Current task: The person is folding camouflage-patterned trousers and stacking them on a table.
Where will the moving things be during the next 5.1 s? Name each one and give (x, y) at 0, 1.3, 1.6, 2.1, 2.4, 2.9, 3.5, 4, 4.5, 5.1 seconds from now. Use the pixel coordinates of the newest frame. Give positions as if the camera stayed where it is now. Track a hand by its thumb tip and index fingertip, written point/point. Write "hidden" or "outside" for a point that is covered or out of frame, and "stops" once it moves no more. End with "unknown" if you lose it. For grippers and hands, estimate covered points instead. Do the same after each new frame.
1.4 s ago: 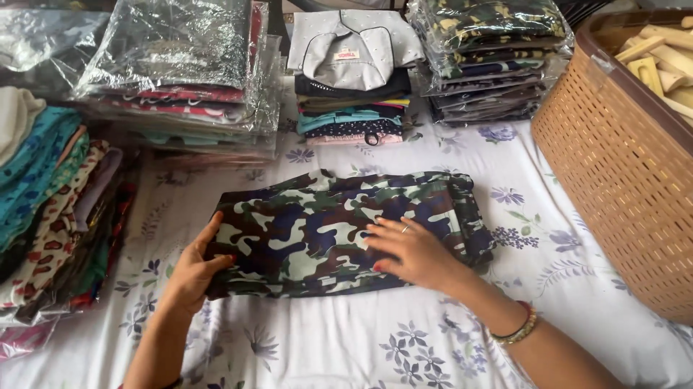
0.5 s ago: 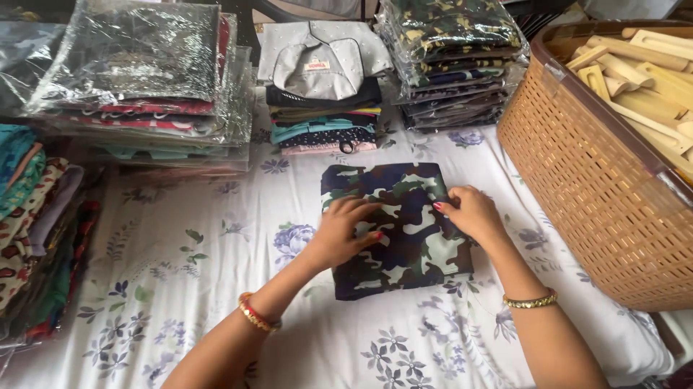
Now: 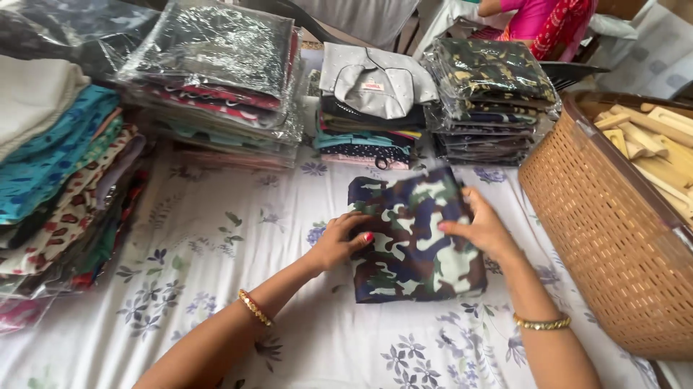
green and navy camouflage trousers: (418, 238) (351, 246) (342, 244) (348, 248) (354, 247) (357, 237) (359, 231) (362, 227) (356, 221) (360, 224)
left hand: (370, 239)/(370, 217) (282, 210)/(266, 177) (278, 203)/(275, 171) (294, 201)/(284, 173) (299, 215)/(292, 184) (310, 202)/(297, 191) (348, 284)/(378, 242) (350, 227)/(355, 203) (356, 172)/(363, 152) (372, 248)/(385, 222)
right hand: (441, 224)/(451, 195) (309, 228)/(286, 227) (311, 211)/(304, 216) (312, 222)/(296, 214) (360, 201)/(355, 185) (388, 201)/(392, 179) (420, 211)/(414, 206) (423, 205)/(419, 203) (354, 228)/(349, 205) (384, 235)/(376, 218)

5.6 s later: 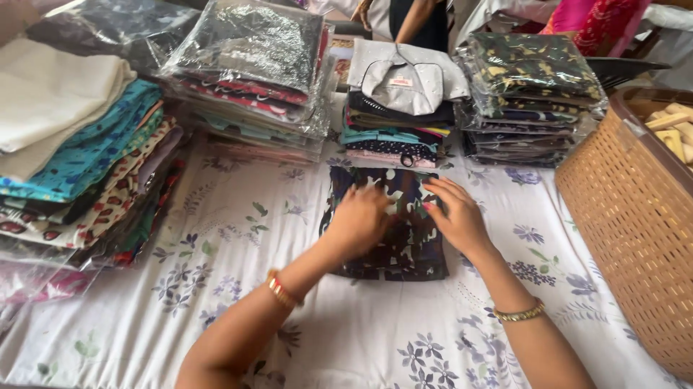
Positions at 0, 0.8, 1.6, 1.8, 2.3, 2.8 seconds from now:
green and navy camouflage trousers: (388, 224) (386, 224) (387, 224) (383, 222) (385, 227) (279, 137)
left hand: (395, 220)/(394, 201) (351, 218)/(343, 189) (361, 245)/(344, 203) (355, 240)/(343, 203) (352, 246)/(346, 201) (216, 150)/(222, 89)
right hand: (427, 205)/(427, 184) (423, 236)/(429, 207) (421, 242)/(427, 209) (430, 234)/(435, 206) (426, 247)/(427, 203) (317, 208)/(336, 124)

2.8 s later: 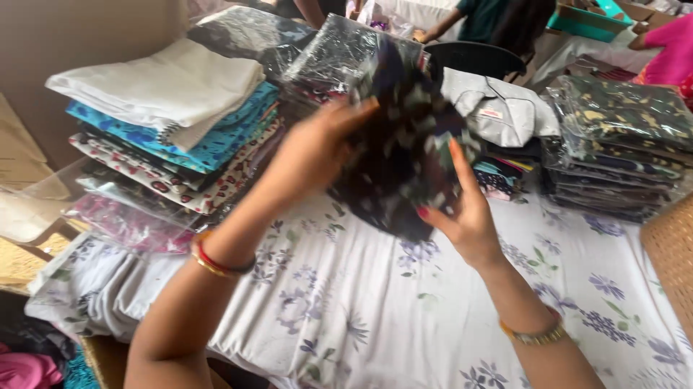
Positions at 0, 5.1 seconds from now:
green and navy camouflage trousers: (403, 146) (279, 92)
left hand: (349, 148)/(373, 99) (538, 146)/(568, 126)
right hand: (420, 213)/(451, 143) (441, 254)/(434, 234)

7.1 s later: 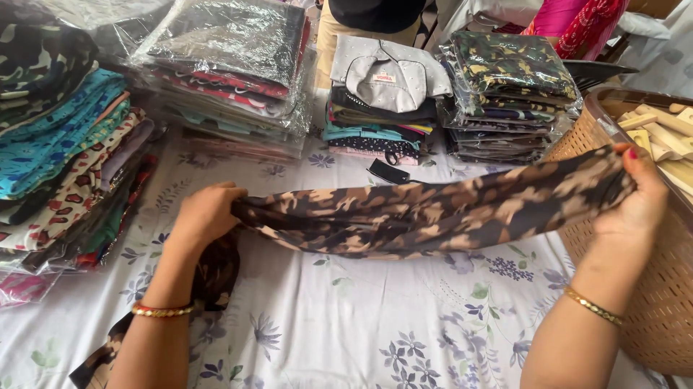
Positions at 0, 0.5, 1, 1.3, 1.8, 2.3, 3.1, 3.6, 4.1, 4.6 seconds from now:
brown camouflage trousers: (390, 221) (355, 248) (349, 226) (367, 215) (372, 218) (368, 221) (357, 223) stops
left hand: (229, 214)/(243, 194) (209, 229)/(226, 205) (209, 202)/(221, 179) (264, 232)/(299, 194) (277, 246)/(300, 231) (350, 263)/(363, 229) (362, 282)/(374, 249) (363, 280)/(375, 247) (360, 281)/(372, 249) (350, 273)/(360, 243)
right hand: (621, 159)/(623, 153) (502, 200)/(500, 176) (468, 200)/(468, 184) (498, 179)/(501, 159) (483, 224)/(482, 207) (478, 204)/(468, 194) (394, 230)/(377, 218) (402, 230)/(373, 215) (412, 225)/(393, 222) (492, 211)/(480, 194)

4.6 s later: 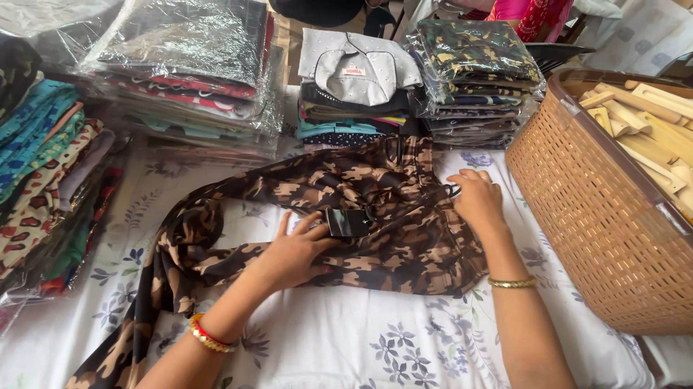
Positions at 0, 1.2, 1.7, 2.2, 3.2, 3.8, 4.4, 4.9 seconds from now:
brown camouflage trousers: (336, 221) (336, 245) (340, 245) (339, 248) (332, 268) (325, 271) (327, 254) (335, 247)
left hand: (328, 270)/(337, 239) (333, 264)/(345, 242) (365, 266)/(382, 244) (388, 217)/(394, 211) (427, 325)/(446, 299) (188, 272)/(178, 211) (117, 235)/(136, 209) (272, 324)/(290, 297)
right hand: (463, 196)/(451, 180) (445, 211)/(438, 198) (416, 232)/(409, 223) (447, 218)/(438, 210) (508, 285)/(494, 281) (515, 305)/(497, 290) (535, 271)/(523, 251) (541, 282)/(520, 250)

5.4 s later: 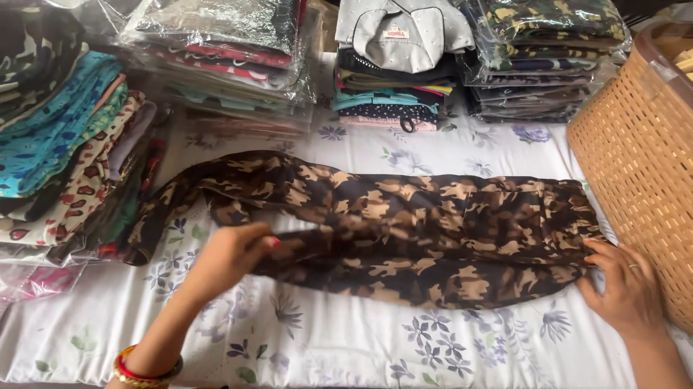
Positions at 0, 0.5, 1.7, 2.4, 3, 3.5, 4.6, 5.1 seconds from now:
brown camouflage trousers: (363, 232) (369, 230) (370, 229) (364, 234) (354, 229) (364, 236) (409, 250) (360, 228)
left hand: (273, 247)/(271, 242) (287, 195)/(292, 182) (293, 256)/(302, 241) (271, 251)/(286, 235) (301, 271)/(316, 245) (282, 260)/(293, 253) (199, 223)/(206, 215) (288, 191)/(289, 177)
right hand: (581, 276)/(595, 256) (590, 274)/(592, 253) (609, 273)/(613, 252) (567, 275)/(560, 265) (553, 281)/(535, 247) (573, 259)/(552, 238) outside (528, 206)/(548, 168)

